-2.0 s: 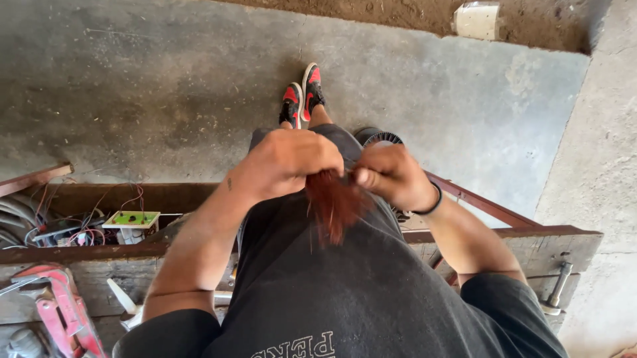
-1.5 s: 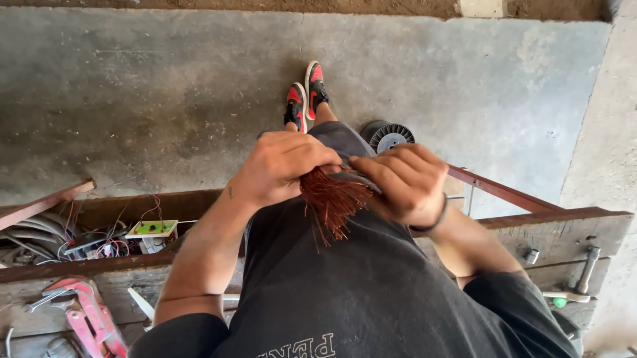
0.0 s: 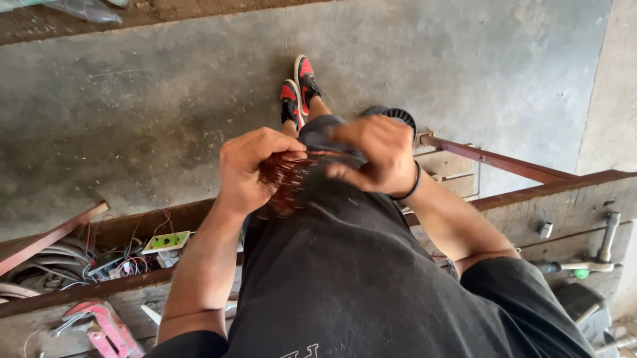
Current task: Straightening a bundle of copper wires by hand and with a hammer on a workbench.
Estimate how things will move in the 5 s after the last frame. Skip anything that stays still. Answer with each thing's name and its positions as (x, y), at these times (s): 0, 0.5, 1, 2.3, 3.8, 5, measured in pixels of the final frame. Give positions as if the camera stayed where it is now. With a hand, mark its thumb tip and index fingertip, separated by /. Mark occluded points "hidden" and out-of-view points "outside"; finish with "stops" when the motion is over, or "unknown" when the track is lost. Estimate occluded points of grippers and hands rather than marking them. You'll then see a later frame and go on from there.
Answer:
bundle of copper wires: (282, 174) (265, 157) (264, 145) (262, 160) (275, 166) (264, 157)
left hand: (304, 147)/(305, 154) (303, 144)/(298, 142) (306, 145)/(305, 151) (307, 161)/(306, 157) (317, 167)/(313, 158) (296, 150)/(294, 144)
right hand: (331, 177)/(331, 136) (340, 158)/(335, 140) (337, 153)/(341, 163) (336, 163)/(332, 155) (324, 155)/(330, 142) (343, 165)/(329, 141)

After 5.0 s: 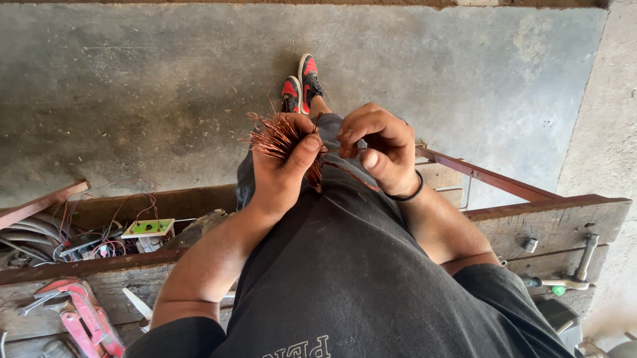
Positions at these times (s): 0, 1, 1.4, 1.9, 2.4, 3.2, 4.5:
bundle of copper wires: (284, 142) (289, 153) (288, 152) (286, 147) (287, 145) (285, 148) (316, 189)
left hand: (317, 138)/(313, 133) (322, 150)/(320, 147) (320, 149)/(320, 143) (320, 142)/(320, 140) (317, 139)/(318, 141) (316, 139)/(321, 141) (333, 159)/(345, 165)
right hand: (365, 156)/(350, 133) (331, 142)/(335, 145) (334, 148)/(345, 139) (337, 136)/(345, 124) (333, 133)/(344, 114) (332, 135)/(340, 122) (360, 194)/(354, 148)

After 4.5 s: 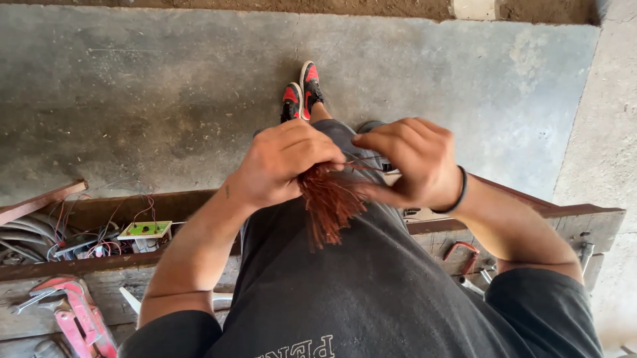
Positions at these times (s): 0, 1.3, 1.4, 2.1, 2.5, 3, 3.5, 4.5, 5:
bundle of copper wires: (318, 186) (309, 189) (313, 190) (291, 173) (286, 118) (288, 117) (312, 137) (296, 139) (298, 133)
left hand: (337, 156)/(348, 162) (318, 162)/(329, 158) (324, 156)/(335, 157) (316, 147)/(320, 143) (321, 122)/(318, 115) (317, 131)/(315, 127) (337, 152)/(334, 144) (327, 149)/(327, 145) (325, 141)/(326, 143)
right hand: (361, 192)/(356, 148) (361, 162)/(362, 170) (370, 156)/(362, 172) (346, 166)/(346, 147) (354, 153)/(346, 162) (374, 170)/(353, 160) (339, 134)/(342, 133) (378, 117)/(368, 117) (348, 148)/(349, 135)

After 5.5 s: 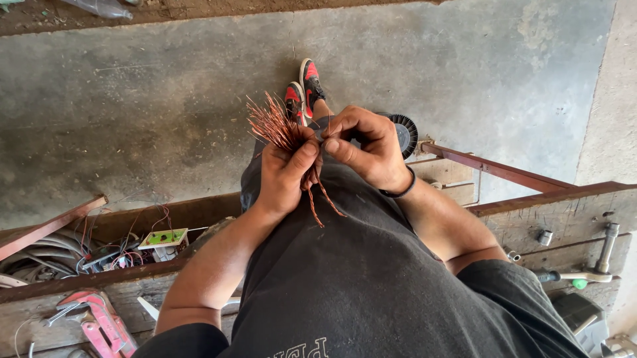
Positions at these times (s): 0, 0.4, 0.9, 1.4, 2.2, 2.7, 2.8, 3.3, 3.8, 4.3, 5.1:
bundle of copper wires: (287, 136) (287, 135) (280, 133) (279, 135) (289, 148) (290, 155) stops
left hand: (314, 144)/(316, 147) (315, 142)/(318, 145) (305, 140)/(311, 135) (298, 143)/(307, 135) (303, 146)/(309, 142) (313, 158)/(316, 151) (314, 158)/(316, 153) (317, 162)/(320, 156) (315, 160)/(320, 159) (313, 157)/(316, 156) (312, 153)/(314, 154)
right hand: (325, 143)/(330, 139) (315, 148)/(316, 132) (339, 128)/(332, 125) (345, 126)/(326, 112) (327, 148)/(328, 136) (334, 160)/(355, 132) (334, 160)/(355, 129) (334, 161)/(351, 128) (329, 157)/(337, 126) (337, 157)/(355, 124) (336, 155)/(360, 128)

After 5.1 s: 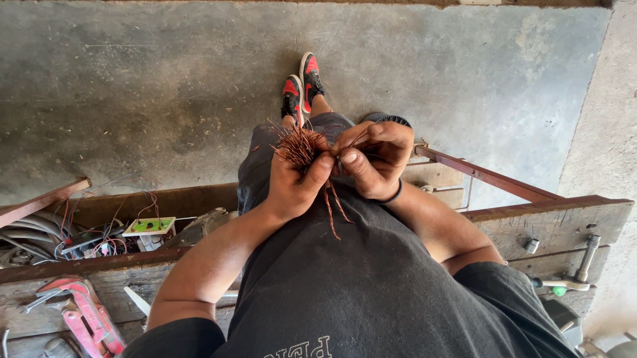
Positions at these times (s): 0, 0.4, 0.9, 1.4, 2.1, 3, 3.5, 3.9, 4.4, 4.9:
bundle of copper wires: (302, 150) (301, 139) (312, 142) (305, 142) (300, 141) (286, 118) (321, 176) (310, 178) (299, 183) (299, 182)
left hand: (326, 151)/(326, 152) (323, 143)/(333, 142) (328, 147)/(330, 139) (327, 145)/(331, 149) (320, 144)/(329, 149) (322, 131)/(326, 126) (336, 146)/(328, 160) (325, 152)/(321, 159) (318, 145)/(330, 157) (315, 135)/(330, 148)
right hand: (349, 154)/(377, 128) (349, 143)/(347, 116) (321, 144)/(329, 132) (333, 141)/(339, 141) (341, 146)/(344, 145) (345, 148)/(341, 144) (349, 155)/(357, 175) (344, 165)/(342, 147) (345, 182)/(349, 158) (354, 176)/(353, 150)

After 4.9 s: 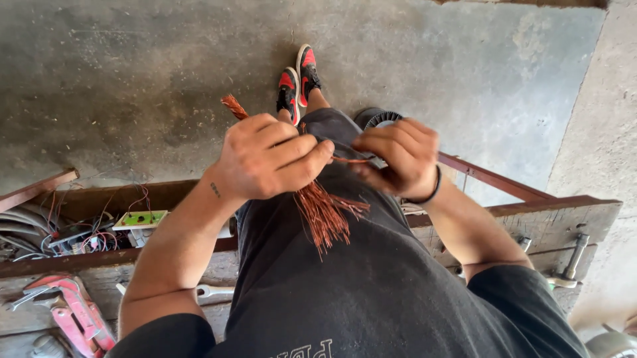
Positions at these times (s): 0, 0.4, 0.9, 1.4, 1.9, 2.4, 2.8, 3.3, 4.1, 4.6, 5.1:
bundle of copper wires: (299, 182) (302, 178) (263, 120) (318, 128) (315, 125) (292, 122) (290, 130) (275, 130) (285, 130) (295, 132) (301, 133)
left hand: (316, 135)/(331, 148) (327, 141)/(338, 146) (302, 127)/(301, 100) (337, 153)/(345, 139) (336, 153)/(337, 147) (322, 139)/(330, 138) (329, 144)/(329, 135) (308, 132)/(308, 124) (323, 132)/(318, 125) (326, 138)/(329, 135) (334, 137)/(336, 145)
right hand: (355, 175)/(353, 148) (371, 170)/(373, 187) (340, 180)/(339, 195) (332, 130)/(334, 117) (327, 132)/(332, 125) (341, 126)/(342, 133) (343, 125)/(341, 135) (329, 133)/(331, 133) (353, 123)/(353, 105) (367, 127)/(354, 121) (327, 135)/(329, 116)

